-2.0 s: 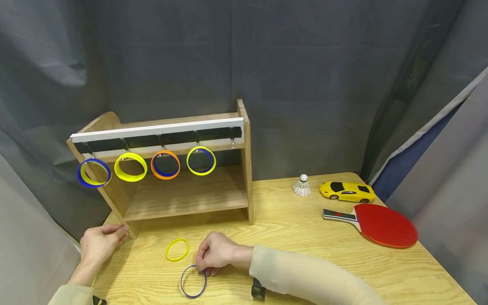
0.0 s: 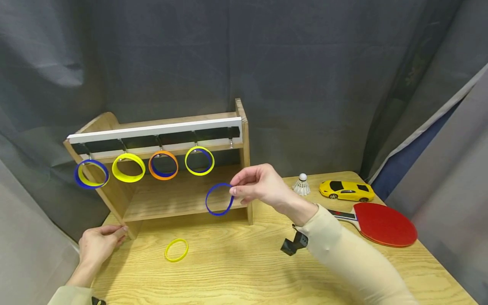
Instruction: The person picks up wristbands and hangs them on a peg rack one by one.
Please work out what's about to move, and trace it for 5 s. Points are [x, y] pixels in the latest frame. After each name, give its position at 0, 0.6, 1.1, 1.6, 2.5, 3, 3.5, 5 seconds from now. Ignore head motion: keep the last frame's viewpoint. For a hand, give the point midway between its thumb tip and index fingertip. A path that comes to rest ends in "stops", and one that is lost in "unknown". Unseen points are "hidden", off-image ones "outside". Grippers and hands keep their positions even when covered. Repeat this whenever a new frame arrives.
blue wristband: [220, 199] [230, 164] [236, 155] [232, 159] stops
right hand: [239, 189] [252, 161] [257, 156] [251, 164] [217, 218] [199, 240] [194, 242] [194, 243]

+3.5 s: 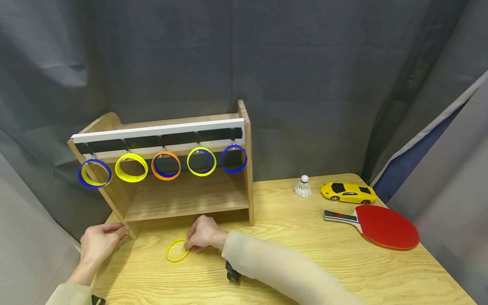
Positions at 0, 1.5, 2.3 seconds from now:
yellow wristband: [178, 251] [179, 259] [209, 221]
right hand: [195, 243] [195, 244] [222, 208]

